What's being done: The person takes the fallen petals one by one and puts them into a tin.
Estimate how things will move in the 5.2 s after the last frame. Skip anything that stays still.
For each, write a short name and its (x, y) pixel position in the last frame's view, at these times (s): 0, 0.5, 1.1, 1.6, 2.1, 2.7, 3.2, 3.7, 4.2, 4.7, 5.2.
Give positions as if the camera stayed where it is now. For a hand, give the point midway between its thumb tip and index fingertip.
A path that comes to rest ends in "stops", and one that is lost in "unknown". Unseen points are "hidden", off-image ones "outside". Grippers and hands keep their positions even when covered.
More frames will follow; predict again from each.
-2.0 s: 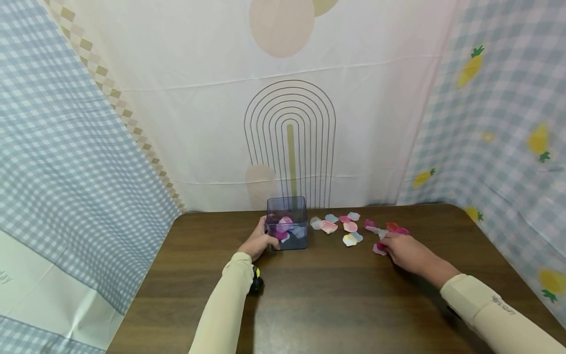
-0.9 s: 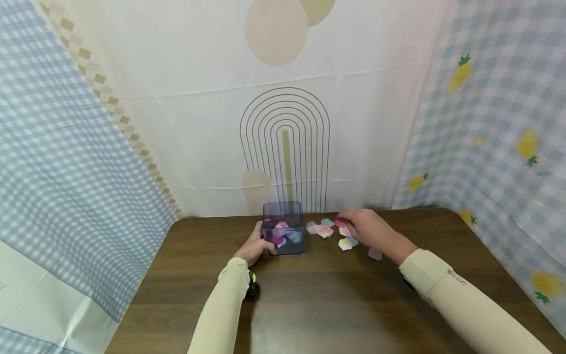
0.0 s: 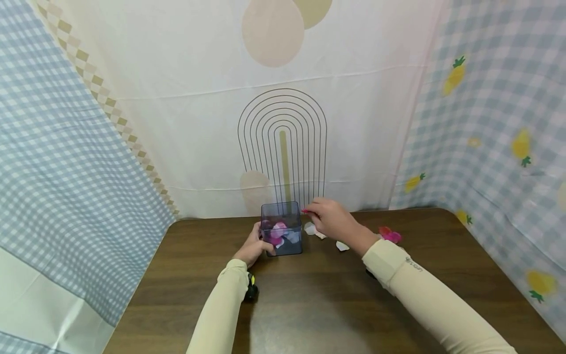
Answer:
magenta petal: (306, 211) (280, 208) (273, 213) (273, 215) (273, 217) (280, 245) stops
mauve petal: (372, 254) (372, 254) (372, 254) (372, 254) (372, 254) (372, 254) (372, 254) (372, 254) (372, 254) (369, 246) (366, 239)
right hand: (307, 213) (282, 211) (275, 214) (276, 216) (278, 217) (277, 217) (275, 210) (329, 209) (346, 225) (366, 253) (369, 254)

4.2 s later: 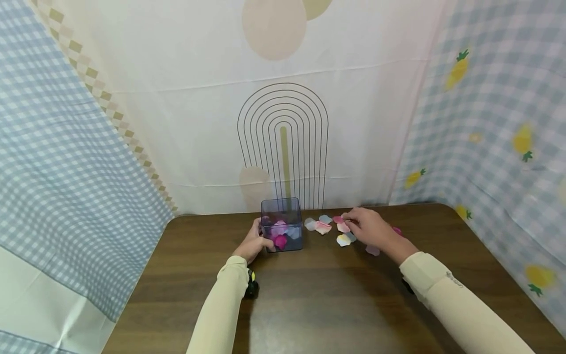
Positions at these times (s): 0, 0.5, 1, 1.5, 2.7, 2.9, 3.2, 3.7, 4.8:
mauve petal: (373, 250) (370, 243) (367, 236) (364, 229) (307, 209) (295, 207) (283, 206) (276, 209) (279, 230)
right hand: (347, 221) (366, 249) (370, 251) (365, 242) (309, 211) (296, 209) (282, 208) (279, 210) (277, 214)

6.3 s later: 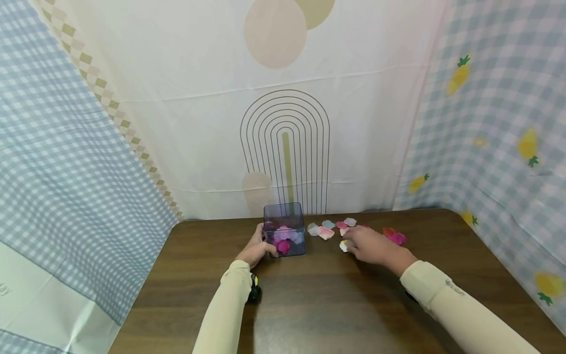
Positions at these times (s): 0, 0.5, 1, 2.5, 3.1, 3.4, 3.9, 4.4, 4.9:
white and yellow petal: (346, 246) (342, 243) hidden (289, 208) (279, 218) (281, 223) (287, 238) stops
right hand: (347, 244) (347, 247) (347, 244) (291, 208) (281, 217) (284, 222) (283, 222) (295, 209) (350, 227)

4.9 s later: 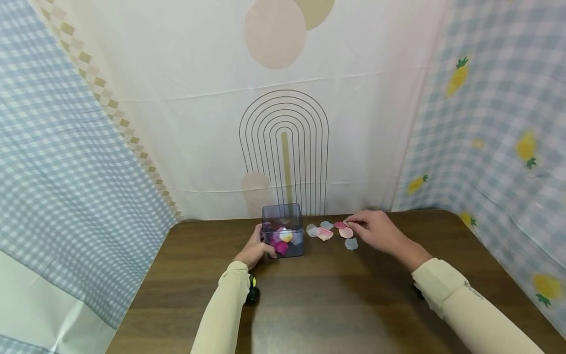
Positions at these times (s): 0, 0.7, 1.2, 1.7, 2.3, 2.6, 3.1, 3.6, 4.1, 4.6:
blue-grey petal: (351, 244) (349, 243) (347, 240) (336, 224) (307, 214) (293, 214) (277, 216) (277, 219) (285, 244) (285, 244)
right hand: (348, 223) (355, 251) (352, 245) (341, 227) (311, 215) (298, 214) (281, 215) (280, 217) (279, 216) (291, 207)

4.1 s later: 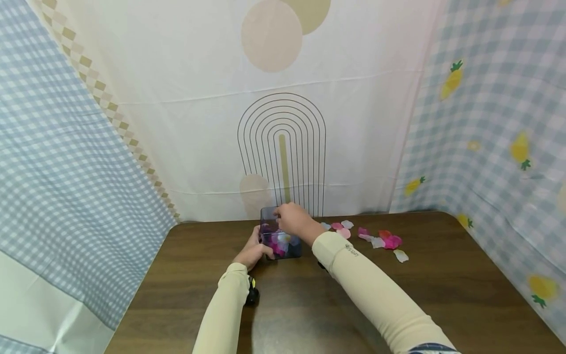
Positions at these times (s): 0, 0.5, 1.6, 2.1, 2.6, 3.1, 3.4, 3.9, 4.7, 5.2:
cream petal: (401, 256) (401, 256) (397, 254) (395, 250) (358, 235) (295, 217) (285, 215) (278, 220) (280, 230) (280, 230)
right hand: (277, 217) (288, 209) (401, 259) (402, 256) (364, 240) (301, 220) (289, 217) (283, 222) (286, 211) (351, 228)

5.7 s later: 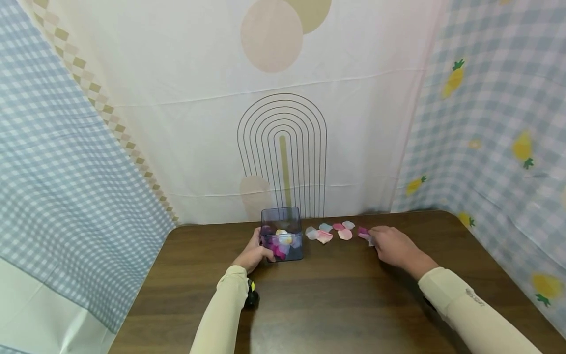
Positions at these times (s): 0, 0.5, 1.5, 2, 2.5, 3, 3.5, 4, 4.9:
bunch of white and pink petals: (367, 236) (365, 235) (331, 220) (285, 212) (275, 223) (284, 234) stops
right hand: (373, 240) (375, 241) (331, 218) (288, 210) (284, 223) (282, 225) (298, 215) (360, 235) (383, 245)

